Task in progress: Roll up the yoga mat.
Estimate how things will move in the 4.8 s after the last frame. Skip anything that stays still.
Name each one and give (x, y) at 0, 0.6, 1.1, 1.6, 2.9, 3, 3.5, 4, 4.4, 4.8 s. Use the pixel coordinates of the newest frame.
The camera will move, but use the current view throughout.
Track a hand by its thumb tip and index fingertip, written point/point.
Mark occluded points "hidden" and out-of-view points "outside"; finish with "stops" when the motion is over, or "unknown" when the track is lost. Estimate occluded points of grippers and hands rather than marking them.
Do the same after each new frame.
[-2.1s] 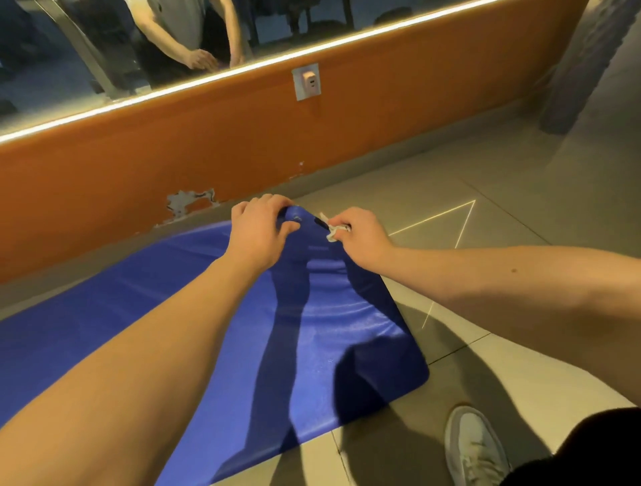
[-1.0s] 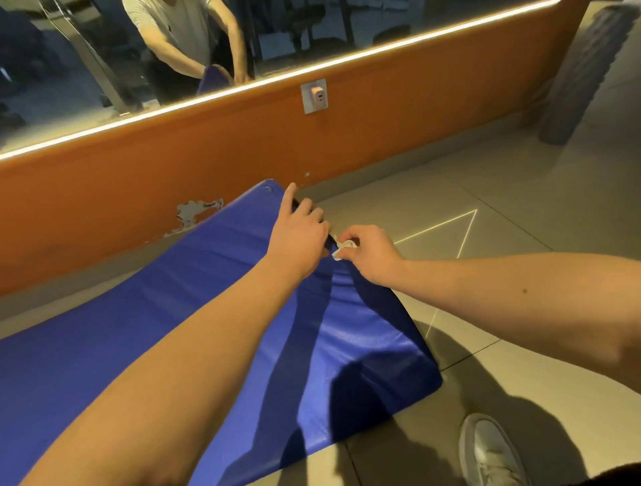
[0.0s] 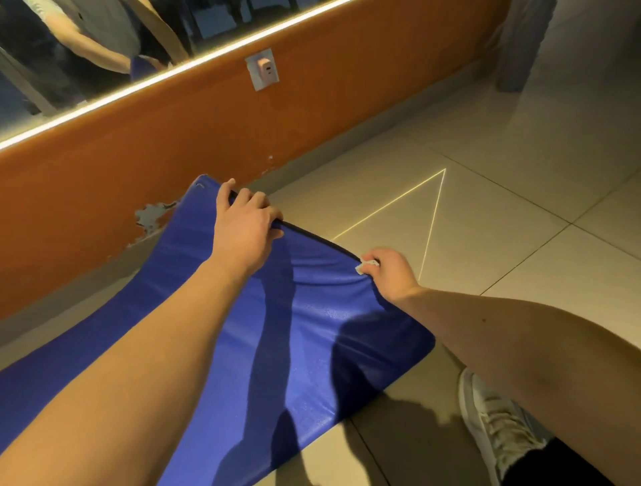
blue yoga mat: (220, 351) (209, 316) (218, 301) (225, 308) (167, 389) (169, 399) (129, 372) (121, 379) (139, 378) (94, 409)
crumpled white wet wipe: (366, 267) (355, 263) (397, 297) (395, 299) (386, 290) (381, 287) (362, 210) (315, 244) (330, 234) (306, 271)
left hand: (276, 231)/(273, 220) (335, 256)/(330, 239) (334, 258)/(329, 239) (356, 274)/(349, 254) (387, 361)/(361, 332) (378, 344)/(356, 324) (323, 285)/(315, 282) (309, 275)/(302, 273) (293, 317)/(282, 313) (285, 303)/(276, 306)
right hand: (360, 267)/(365, 271) (349, 264)/(353, 263) (389, 299)/(396, 300) (386, 300)/(392, 299) (379, 289)/(392, 292) (375, 284)/(390, 288) (355, 209)/(360, 212) (330, 251)/(313, 239) (335, 235)/(324, 230) (341, 270)/(297, 262)

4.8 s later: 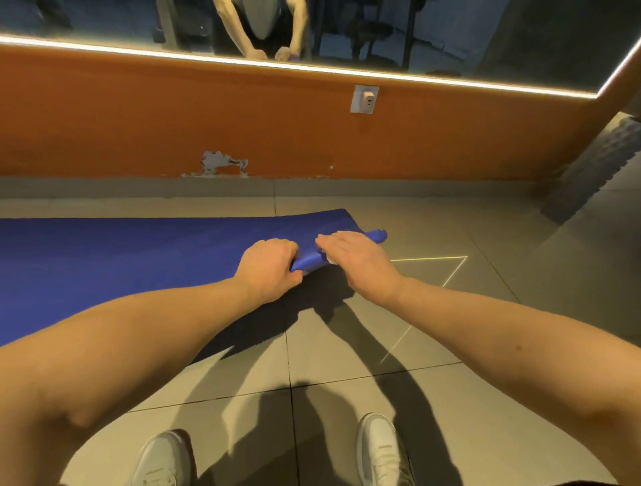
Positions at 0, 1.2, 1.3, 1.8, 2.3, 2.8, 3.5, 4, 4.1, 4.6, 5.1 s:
blue yoga mat: (130, 263) (92, 260) (94, 261) (102, 256) (99, 260) (94, 267) (84, 266) (63, 273) (63, 274) (41, 283) (35, 293)
crumpled white wet wipe: (329, 255) (319, 231) (319, 232) (311, 229) (313, 234) (304, 248) (286, 254) (263, 262) (264, 254) (245, 253) (218, 285)
left hand: (301, 268)/(294, 266) (290, 251)/(283, 246) (290, 252)/(284, 247) (321, 232)/(302, 213) (311, 224)/(311, 216) (297, 235)/(296, 236) (282, 246)/(278, 243) (261, 260)/(256, 257) (263, 251)/(257, 247) (242, 244)/(243, 248) (211, 288)/(209, 284)
right hand: (355, 268)/(325, 243) (327, 236)/(318, 227) (329, 232)/(320, 221) (321, 232)/(310, 219) (318, 235)/(324, 218) (329, 242)/(312, 228) (325, 219)/(318, 209) (318, 237)/(299, 219) (289, 257)/(276, 235) (267, 237)/(262, 227) (272, 241)/(266, 234)

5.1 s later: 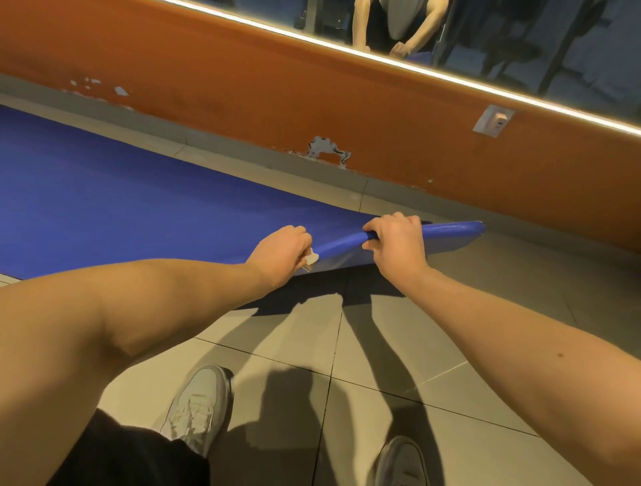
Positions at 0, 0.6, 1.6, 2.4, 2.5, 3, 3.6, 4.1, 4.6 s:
blue yoga mat: (180, 215) (164, 212) (157, 183) (135, 172) (133, 173) (140, 177) (148, 180) (159, 167) (101, 167)
crumpled white wet wipe: (309, 259) (263, 267) (283, 228) (259, 222) (237, 226) (254, 228) (187, 231) (191, 211) (177, 199)
left hand: (303, 259)/(302, 255) (256, 267)/(256, 262) (278, 230)/(266, 222) (264, 209)/(256, 211) (240, 219)/(230, 221) (253, 219)/(247, 219) (189, 228)/(184, 221) (190, 206)/(189, 204) (173, 198)/(172, 188)
right hand: (369, 235)/(365, 226) (371, 231)/(368, 219) (325, 238)/(324, 213) (295, 210)/(296, 203) (297, 213)/(298, 206) (301, 216)/(299, 211) (296, 206)/(296, 200) (224, 212)/(225, 192) (210, 198)/(210, 196)

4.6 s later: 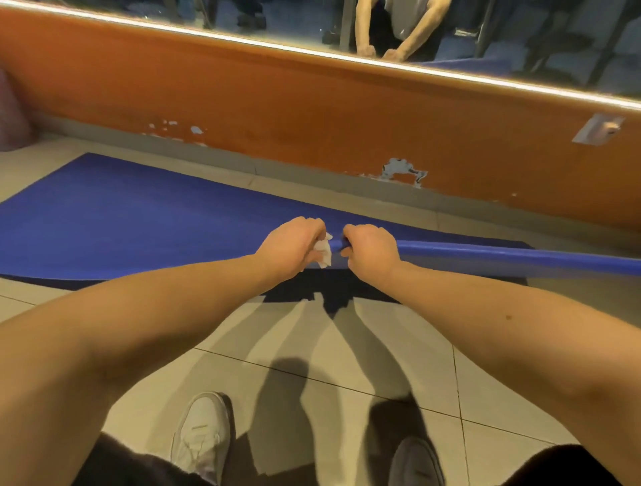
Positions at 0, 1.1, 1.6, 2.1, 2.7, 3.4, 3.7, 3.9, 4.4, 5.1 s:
blue yoga mat: (250, 225) (239, 216) (236, 213) (231, 215) (231, 215) (265, 222) (255, 223) (242, 214) (216, 211) (183, 206)
crumpled white wet wipe: (322, 252) (242, 253) (251, 252) (240, 248) (234, 247) (191, 232) (196, 232) (191, 227) (173, 226) (125, 220)
left hand: (320, 251)/(316, 241) (240, 257)/(229, 255) (251, 247)/(246, 248) (242, 247)/(231, 245) (235, 247)/(228, 246) (189, 236)/(180, 233) (190, 235)/(187, 231) (187, 226)/(181, 223) (171, 228)/(163, 224) (126, 225)/(111, 222)
right hand: (349, 246)/(349, 244) (348, 244)/(346, 240) (330, 270)/(320, 261) (280, 251)/(281, 247) (277, 250)/(279, 249) (244, 251)/(241, 236) (209, 250)/(215, 234) (216, 236)/(215, 234) (214, 233)/(217, 234) (203, 245)/(197, 238)

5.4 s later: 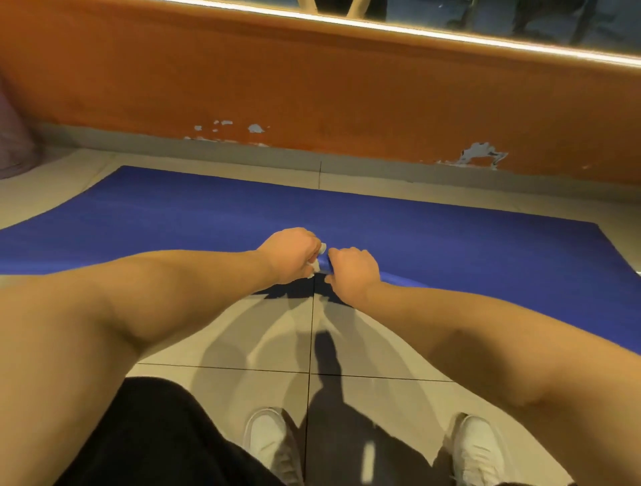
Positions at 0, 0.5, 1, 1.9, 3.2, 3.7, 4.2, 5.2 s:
blue yoga mat: (346, 233) (340, 237) (368, 231) (309, 220) (290, 222) (254, 222) (239, 224) (254, 219)
crumpled white wet wipe: (317, 259) (264, 269) (257, 251) (190, 233) (141, 248) (147, 231) (135, 241) (107, 251)
left hand: (318, 258)/(307, 261) (260, 275)/(251, 273) (260, 261)/(243, 261) (190, 237)/(188, 228) (131, 246)/(126, 244) (143, 228)/(143, 215) (134, 240)/(134, 229) (113, 253)/(121, 219)
right hand: (331, 272)/(334, 262) (329, 272)/(332, 270) (338, 255)/(338, 255) (270, 243)/(275, 239) (267, 255)/(271, 247) (190, 240)/(189, 232) (187, 247)/(184, 242) (192, 246)/(188, 245)

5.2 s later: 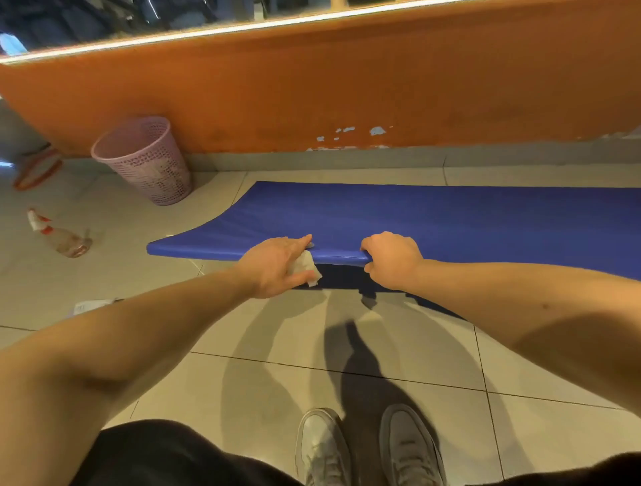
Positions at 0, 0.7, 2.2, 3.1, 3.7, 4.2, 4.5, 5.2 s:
blue yoga mat: (441, 228) (443, 227) (394, 217) (391, 223) (356, 223) (359, 231) (357, 248) (329, 194)
crumpled white wet wipe: (306, 268) (279, 273) (291, 268) (212, 249) (188, 264) (134, 275) (187, 304) (209, 274)
left hand: (314, 269)/(309, 236) (259, 275)/(288, 247) (280, 265)/(285, 243) (206, 244)/(219, 226) (173, 262)/(196, 238) (129, 266)/(130, 269) (182, 293)/(185, 293) (201, 266)/(206, 267)
right hand: (374, 259)/(369, 258) (371, 264)/(365, 263) (308, 260)/(309, 258) (307, 259)/(303, 254) (252, 261)/(258, 258) (260, 288)/(253, 284) (262, 319)/(256, 306) (211, 261)/(211, 273)

